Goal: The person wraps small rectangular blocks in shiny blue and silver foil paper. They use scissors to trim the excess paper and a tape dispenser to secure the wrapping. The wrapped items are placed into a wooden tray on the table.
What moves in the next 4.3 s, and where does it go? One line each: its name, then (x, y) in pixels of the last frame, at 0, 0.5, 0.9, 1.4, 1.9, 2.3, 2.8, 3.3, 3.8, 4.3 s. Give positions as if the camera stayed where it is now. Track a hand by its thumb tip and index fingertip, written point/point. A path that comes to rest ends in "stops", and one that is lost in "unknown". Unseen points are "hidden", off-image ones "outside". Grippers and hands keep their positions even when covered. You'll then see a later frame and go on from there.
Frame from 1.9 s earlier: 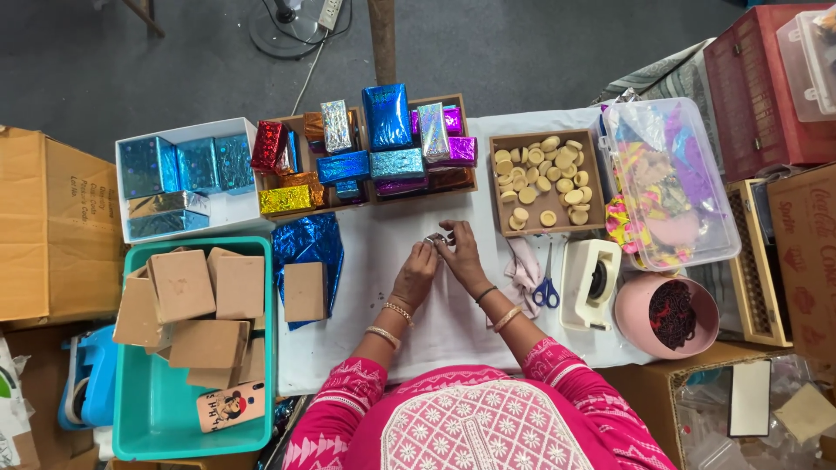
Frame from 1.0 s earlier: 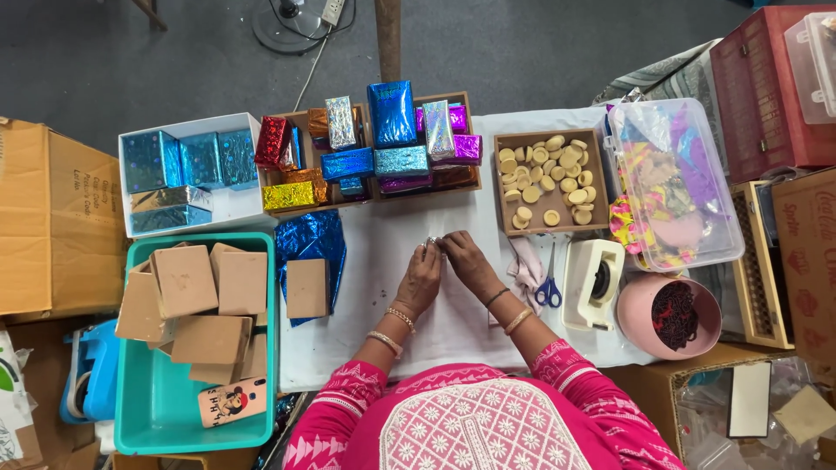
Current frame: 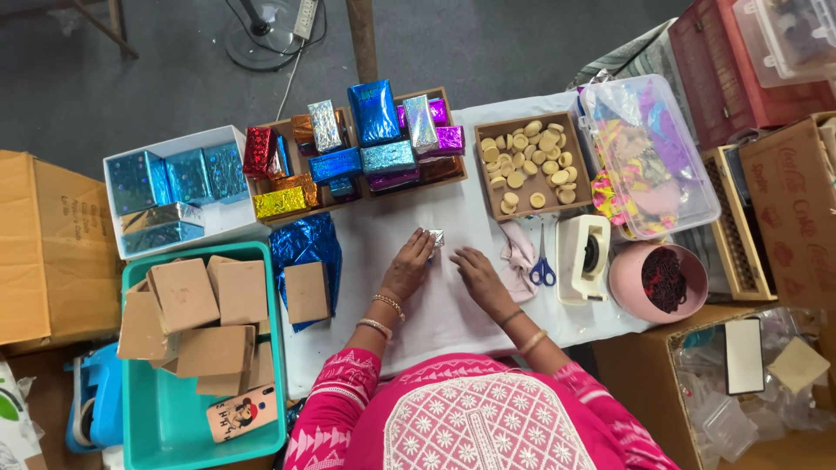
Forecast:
right hand: (461, 270)/(453, 256) (598, 303)/(611, 294) (605, 289)/(604, 288) (607, 288)/(611, 290) (599, 305)/(605, 304) (590, 302)/(590, 305) (522, 305)/(525, 303) (438, 239)/(443, 239) (427, 237)/(433, 230) (431, 243)/(439, 230)

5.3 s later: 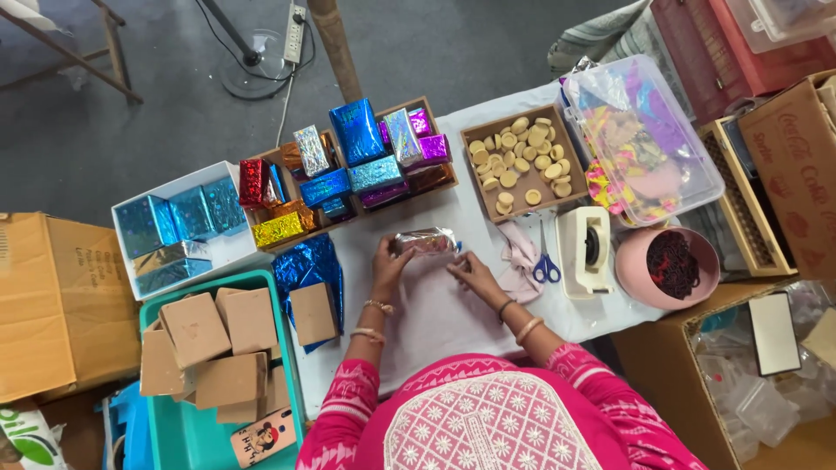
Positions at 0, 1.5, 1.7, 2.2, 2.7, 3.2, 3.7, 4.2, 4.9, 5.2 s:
right hand: (448, 268)/(456, 263) (411, 261)/(426, 248) (412, 253)/(414, 246) (431, 233)/(428, 224) (427, 228)/(427, 218) (424, 242)/(426, 227) (421, 246)/(419, 233) stops

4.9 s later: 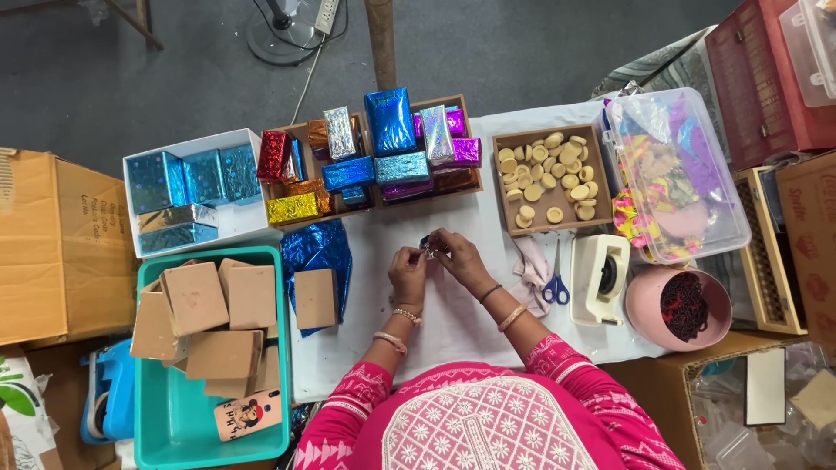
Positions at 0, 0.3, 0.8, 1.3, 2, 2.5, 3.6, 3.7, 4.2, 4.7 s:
left hand: (425, 252)/(418, 254) (427, 252)/(425, 249) (433, 265)/(433, 252) stops
right hand: (435, 252)/(433, 238) (434, 251)/(434, 235) (438, 245)/(438, 231) (434, 237)/(435, 233) (445, 243)/(438, 229) (436, 243)/(432, 230) (434, 235)/(432, 234) (437, 232)/(433, 229) (438, 236)/(433, 231) (432, 238)/(433, 232)

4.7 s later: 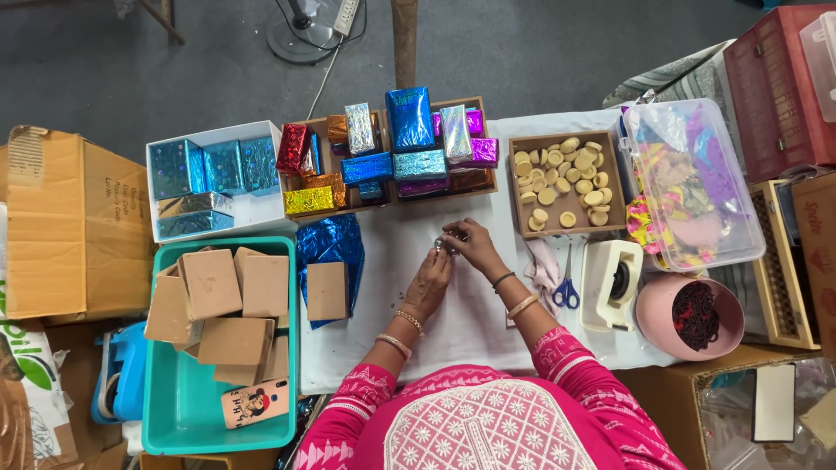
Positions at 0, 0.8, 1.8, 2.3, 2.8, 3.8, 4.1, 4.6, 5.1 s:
right hand: (443, 236)/(444, 231) (456, 257)/(446, 244) (462, 257)/(449, 245) (490, 278)/(489, 263) (643, 318)/(651, 312) (630, 316)/(635, 319) (640, 316)/(641, 319) (629, 325)/(638, 328) (626, 330)/(634, 333)

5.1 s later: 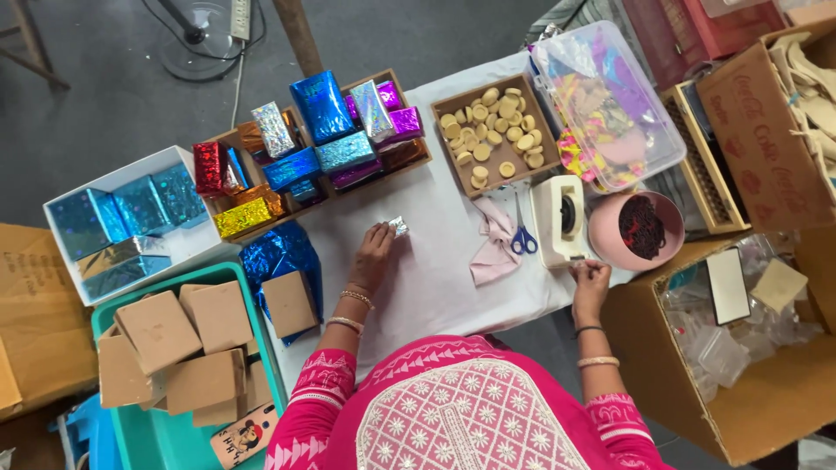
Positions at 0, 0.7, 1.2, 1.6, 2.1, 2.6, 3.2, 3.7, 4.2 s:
right hand: (581, 261)/(589, 262) (579, 263)/(581, 264) (475, 258)/(478, 255) (392, 224)/(398, 221) (391, 226)/(394, 218) (397, 225)/(405, 221) (396, 222)/(398, 220) (384, 226)/(388, 216) (395, 233)/(402, 214)

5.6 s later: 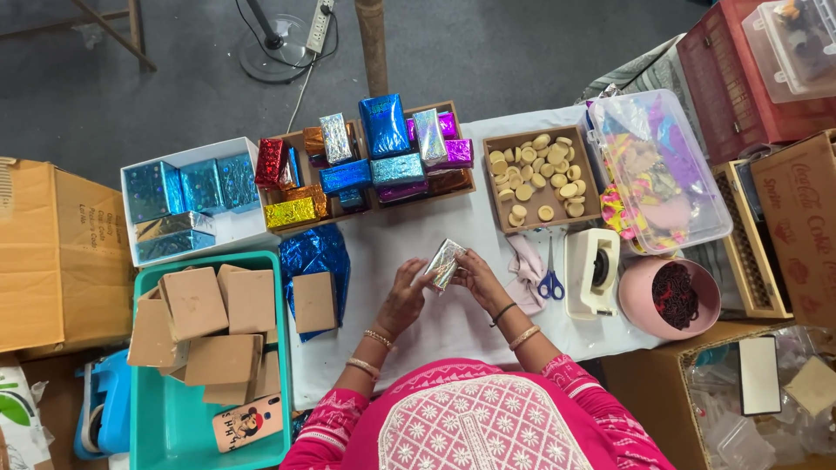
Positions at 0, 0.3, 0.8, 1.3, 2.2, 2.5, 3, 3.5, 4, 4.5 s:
small block wrapped in silver foil: (443, 264) (437, 264) (395, 280) (312, 256) (291, 194) (299, 194) (300, 195) (293, 193) stops
left hand: (421, 287)/(437, 273) (443, 298)/(416, 256) (403, 301)/(375, 275) (320, 276)/(287, 255) (283, 210)/(277, 182) (283, 204)/(289, 176) (283, 199)/(286, 182) (363, 299)/(369, 294) (338, 326)/(341, 316) (331, 318)/(312, 300)
right hand: (459, 253)/(450, 252) (453, 256)/(451, 246) (474, 281)/(476, 258) (473, 287)/(473, 263) (474, 288)/(473, 267) (474, 287)/(473, 266) (474, 287)/(474, 266) (473, 283)/(471, 263) stops

